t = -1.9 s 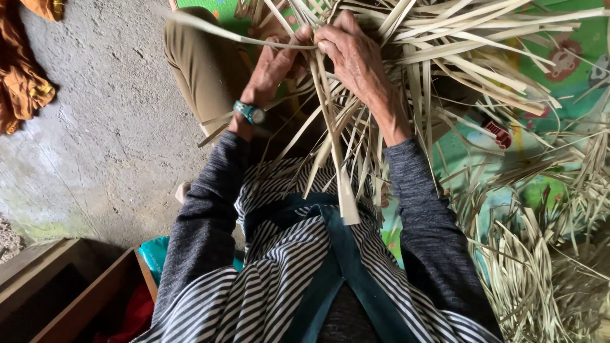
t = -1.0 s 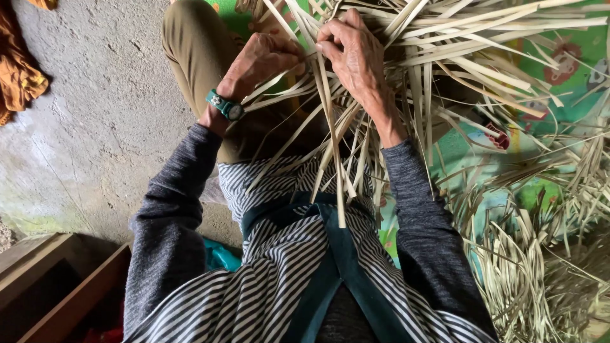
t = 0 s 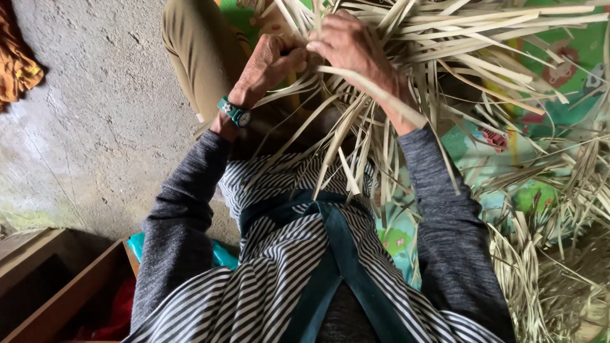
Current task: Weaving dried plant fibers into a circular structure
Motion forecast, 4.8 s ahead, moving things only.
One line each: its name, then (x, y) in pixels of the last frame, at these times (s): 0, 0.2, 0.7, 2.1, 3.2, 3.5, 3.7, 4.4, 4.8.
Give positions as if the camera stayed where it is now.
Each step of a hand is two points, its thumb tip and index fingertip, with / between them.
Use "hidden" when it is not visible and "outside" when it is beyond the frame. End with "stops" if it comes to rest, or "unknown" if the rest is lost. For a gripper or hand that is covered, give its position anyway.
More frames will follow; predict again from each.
left hand: (307, 52)/(305, 68) (304, 54)/(301, 65) (295, 54)/(299, 53) (310, 45)/(314, 53) (323, 51)/(311, 48) (319, 50)/(310, 51) (320, 51)/(309, 54) (321, 49)/(318, 41) (323, 65)/(321, 66)
right hand: (310, 46)/(313, 40) (310, 47)/(319, 43) (306, 39)/(305, 24) (319, 52)/(315, 47) (308, 35)/(315, 29) (308, 43)/(322, 49) (310, 42)/(312, 38) (309, 49)/(309, 41) (300, 42)/(308, 43)

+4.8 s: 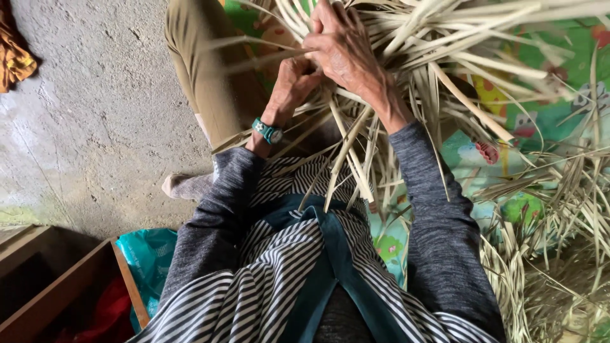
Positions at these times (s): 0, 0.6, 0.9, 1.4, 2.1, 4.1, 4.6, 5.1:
left hand: (326, 72)/(324, 72) (328, 61)/(325, 64) (313, 58)/(313, 74) (325, 58)/(323, 66) (318, 52)/(318, 61) (333, 65)/(324, 71) (329, 64)/(322, 69) (328, 59)/(328, 60)
right hand: (305, 48)/(313, 50) (324, 56)/(338, 59) (320, 57)/(334, 56) (321, 50)/(335, 49) (325, 34)/(332, 40) (315, 37)/(325, 19) (324, 33)/(326, 32) (320, 21)/outside

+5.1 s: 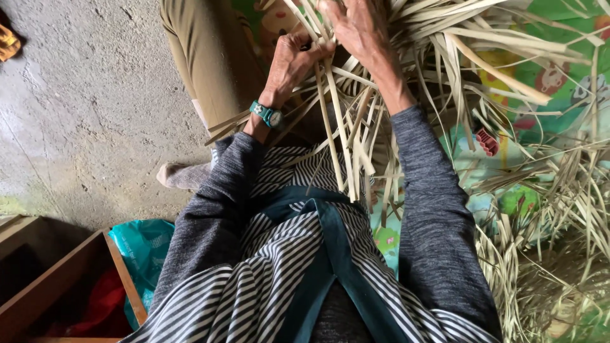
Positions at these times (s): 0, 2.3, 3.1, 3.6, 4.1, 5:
woven bundle of dried plant strips: (398, 30) (389, 31) (379, 31) (382, 33) (382, 42) (367, 39)
left hand: (334, 43)/(334, 45) (332, 49)/(321, 65) (315, 42)/(314, 37) (313, 43)/(316, 41) (318, 49)/(319, 51) (303, 61)/(299, 76)

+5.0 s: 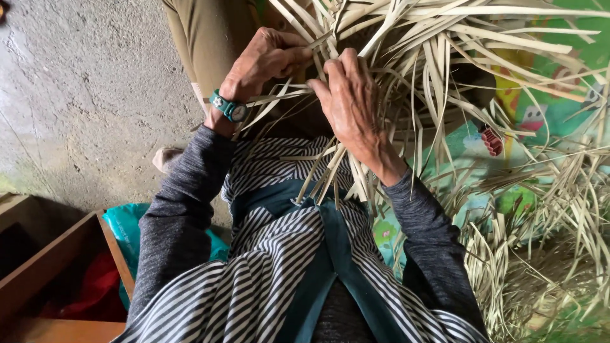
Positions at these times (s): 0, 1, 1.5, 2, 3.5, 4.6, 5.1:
left hand: (314, 51)/(309, 66) (311, 49)/(317, 51) (311, 49)/(313, 57) (311, 40)/(309, 55) (318, 41)/(305, 58) (323, 46)/(325, 41) (325, 32)/(308, 53)
right hand: (312, 81)/(331, 73) (297, 20)/(318, 42) (332, 63)/(325, 69) (328, 68)/(342, 76) (309, 9)/(323, 5) (334, 13)/outside (338, 47)/(332, 56)

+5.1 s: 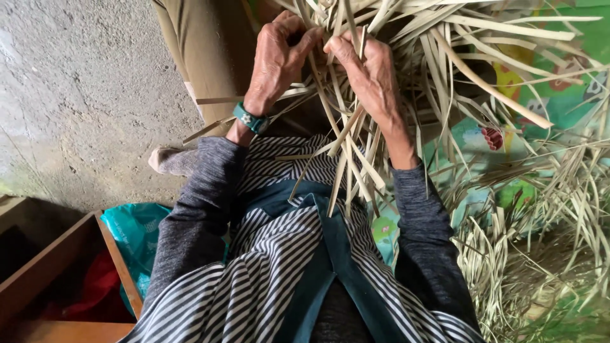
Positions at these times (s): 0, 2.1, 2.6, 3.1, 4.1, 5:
left hand: (321, 28)/(304, 49) (314, 27)/(319, 31) (323, 31)/(323, 23) (322, 32)/(321, 31) (312, 19)/(292, 44) (323, 27)/(321, 30)
right hand: (334, 43)/(329, 52) (317, 19)/outside unknown

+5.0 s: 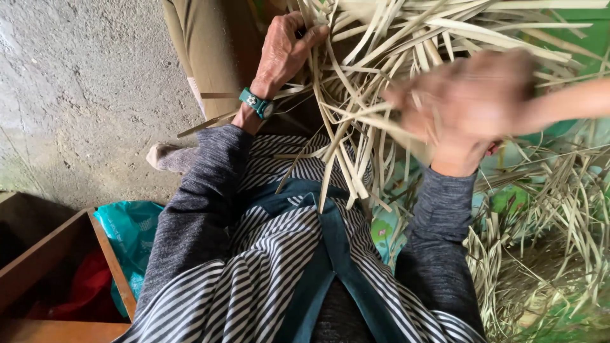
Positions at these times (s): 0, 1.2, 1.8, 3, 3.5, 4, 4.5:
left hand: (328, 26)/(326, 30) (306, 45)/(305, 57) (305, 40)/(299, 55) (310, 36)/(299, 55) (327, 27)/(307, 42) (331, 27)/(327, 25) (336, 33)/(330, 39)
right hand: (588, 89)/(463, 84) (329, 58)/(323, 45) (317, 75)/(312, 38) (325, 77)/(323, 64) (348, 47)/(352, 28) (365, 20)/(352, 13) unknown

